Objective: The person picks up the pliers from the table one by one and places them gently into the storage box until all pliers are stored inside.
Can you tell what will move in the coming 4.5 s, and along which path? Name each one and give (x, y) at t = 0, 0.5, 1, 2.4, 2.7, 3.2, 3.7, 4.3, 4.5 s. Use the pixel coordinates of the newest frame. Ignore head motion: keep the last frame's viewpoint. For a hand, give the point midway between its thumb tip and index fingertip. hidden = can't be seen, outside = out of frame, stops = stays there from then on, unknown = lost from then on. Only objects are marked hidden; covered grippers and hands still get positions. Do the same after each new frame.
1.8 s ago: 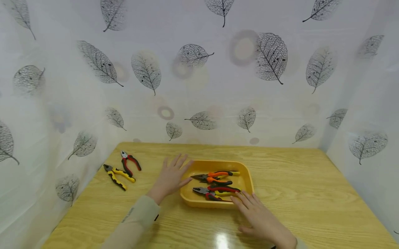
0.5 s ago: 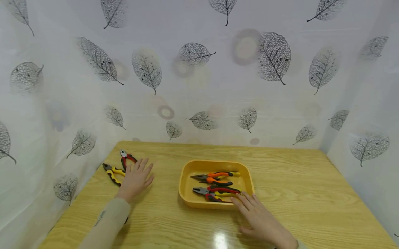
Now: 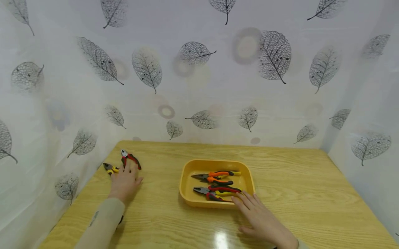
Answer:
yellow and black pliers: (114, 172) (114, 172) (114, 172) (119, 179) (121, 179) (120, 180) (125, 183) stops
left hand: (139, 172) (133, 175) (135, 177) (144, 186) (142, 185) (138, 187) (147, 186) (142, 186) (142, 186)

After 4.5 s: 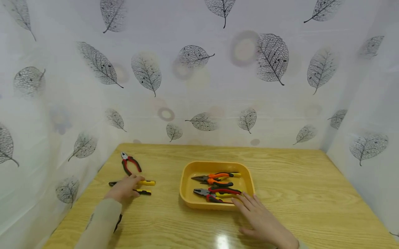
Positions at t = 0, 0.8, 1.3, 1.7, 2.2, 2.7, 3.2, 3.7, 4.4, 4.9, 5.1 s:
yellow and black pliers: (127, 185) (136, 187) (140, 182) (155, 178) (178, 179) (196, 183) (204, 186) (202, 189) (204, 190) stops
left hand: (142, 188) (152, 188) (161, 183) (176, 181) (199, 185) (217, 188) (224, 190) (223, 190) (222, 195) stops

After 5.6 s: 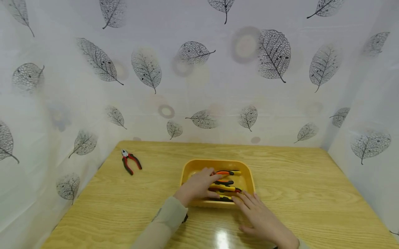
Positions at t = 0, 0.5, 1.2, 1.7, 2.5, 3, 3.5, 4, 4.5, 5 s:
red and black cutting pliers: (129, 158) (129, 158) (129, 158) (129, 158) (130, 158) (131, 161) (131, 163) (132, 165) (133, 165) (132, 170)
left hand: (222, 187) (211, 178) (147, 161) (134, 169) (135, 174) (137, 178) (141, 181) (138, 181) (140, 176) (144, 178)

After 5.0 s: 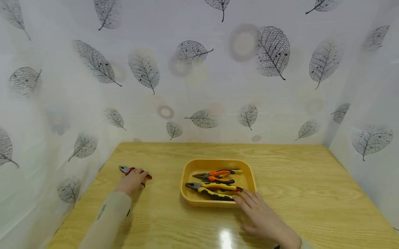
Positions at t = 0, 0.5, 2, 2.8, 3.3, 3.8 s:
red and black cutting pliers: (132, 172) (131, 184) (139, 183) (159, 173) (176, 170) (198, 172)
left hand: (145, 179) (150, 188) (157, 184) (177, 174) (195, 173) (215, 176)

